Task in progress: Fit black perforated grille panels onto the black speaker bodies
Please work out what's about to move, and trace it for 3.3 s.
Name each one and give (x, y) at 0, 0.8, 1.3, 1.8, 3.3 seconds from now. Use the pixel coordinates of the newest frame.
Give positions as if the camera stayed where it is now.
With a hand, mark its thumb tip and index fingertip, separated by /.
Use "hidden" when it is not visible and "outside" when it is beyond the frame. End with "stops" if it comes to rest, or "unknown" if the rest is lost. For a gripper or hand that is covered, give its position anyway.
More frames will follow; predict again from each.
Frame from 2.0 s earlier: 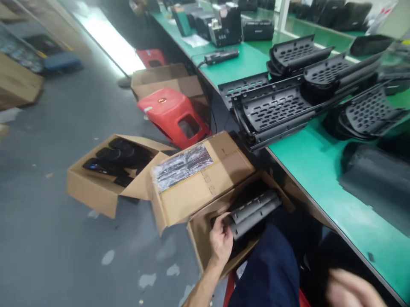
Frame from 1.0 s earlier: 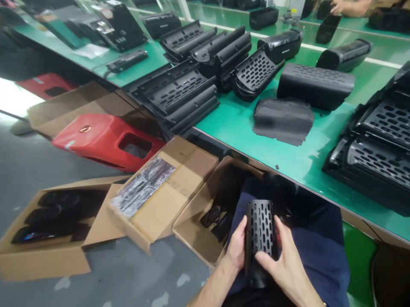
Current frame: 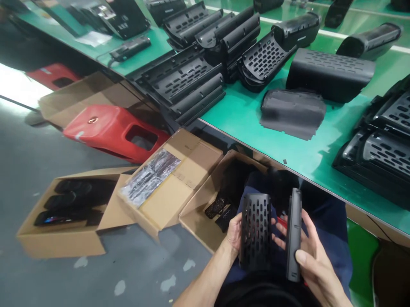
black perforated grille panel: (256, 232) (257, 227) (264, 227) (264, 229) (273, 237)
black perforated grille panel: (294, 235) (272, 231) (298, 231) (297, 232) (305, 236)
left hand: (249, 211)/(264, 216) (264, 213)/(265, 209) (253, 207)/(271, 211) (252, 207)/(273, 212) (263, 211)/(283, 219)
right hand: (301, 251)/(299, 210) (266, 250)/(284, 210) (312, 238)/(301, 218) (312, 240)/(301, 220) (321, 243)/(302, 221)

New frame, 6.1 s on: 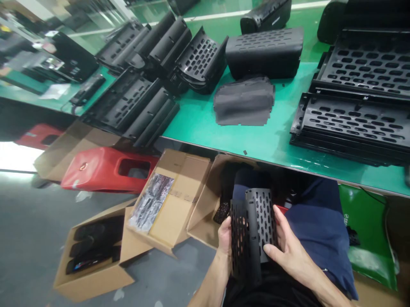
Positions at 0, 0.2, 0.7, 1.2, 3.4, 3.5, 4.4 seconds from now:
black perforated grille panel: (240, 239) (253, 235) (269, 234) (287, 234) outside outside (312, 38)
black perforated grille panel: (261, 229) (258, 232) (270, 231) (291, 232) hidden hidden (397, 52)
left hand: (231, 218)/(244, 220) (243, 212)/(260, 213) (260, 208)/(278, 216) (281, 205)/(294, 216) unknown
right hand: (264, 245)/(272, 207) (267, 242)/(273, 207) (296, 215)/(294, 198) (316, 210)/(306, 213) outside unknown

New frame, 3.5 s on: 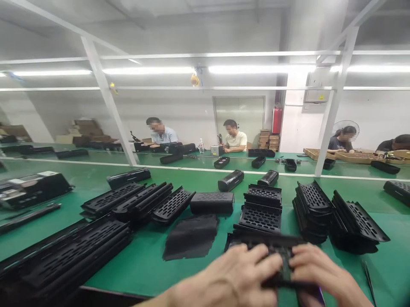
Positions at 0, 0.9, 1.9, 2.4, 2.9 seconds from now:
black perforated grille panel: (272, 258) (207, 233) (152, 294) (155, 293) outside
black perforated grille panel: (269, 263) (231, 237) stops
black fabric sheet: (190, 237) (190, 237) (176, 242) (162, 302) outside
left hand: (262, 274)/(267, 277) (141, 293)/(176, 270) (116, 304)/(137, 303) outside outside
right hand: (298, 283)/(289, 279) (226, 255)/(217, 255) (180, 261)/(180, 267) (175, 277)/(178, 273) (151, 280)/(164, 275)

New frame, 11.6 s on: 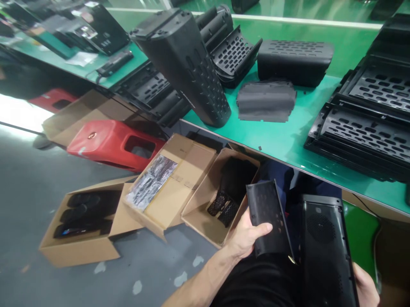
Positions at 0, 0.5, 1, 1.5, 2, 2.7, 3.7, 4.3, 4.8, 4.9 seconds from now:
black perforated grille panel: (269, 219) (267, 213) (273, 220) (268, 224) (270, 228) (267, 236) (259, 228) (260, 229) (255, 237) (263, 224)
black speaker body: (325, 252) (322, 242) (316, 228) (295, 224) (296, 230) (271, 219) (258, 223) (259, 224) (254, 236) (260, 231)
left hand: (275, 228)/(265, 206) (248, 196)/(269, 196) (256, 204)/(283, 200) (267, 220)/(286, 195) (269, 226)/(287, 191) (241, 218)/(238, 182) (230, 214)/(230, 216) (233, 220)/(232, 213) (227, 206)/(242, 221) (227, 215)/(239, 201)

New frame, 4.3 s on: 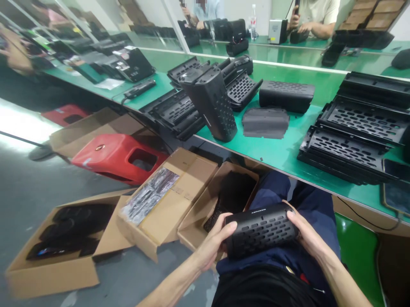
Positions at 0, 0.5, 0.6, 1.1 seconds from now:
black perforated grille panel: (261, 232) (256, 239) (264, 226) (289, 236)
black speaker body: (259, 228) (256, 238) (261, 232) (275, 245)
left hand: (237, 221)/(235, 218) (232, 209)/(244, 226) (233, 215)/(241, 207) (256, 212)/(252, 203)
right hand: (287, 208)/(280, 201) (273, 266)/(261, 215) (268, 257)/(269, 210) (288, 243)/(275, 214)

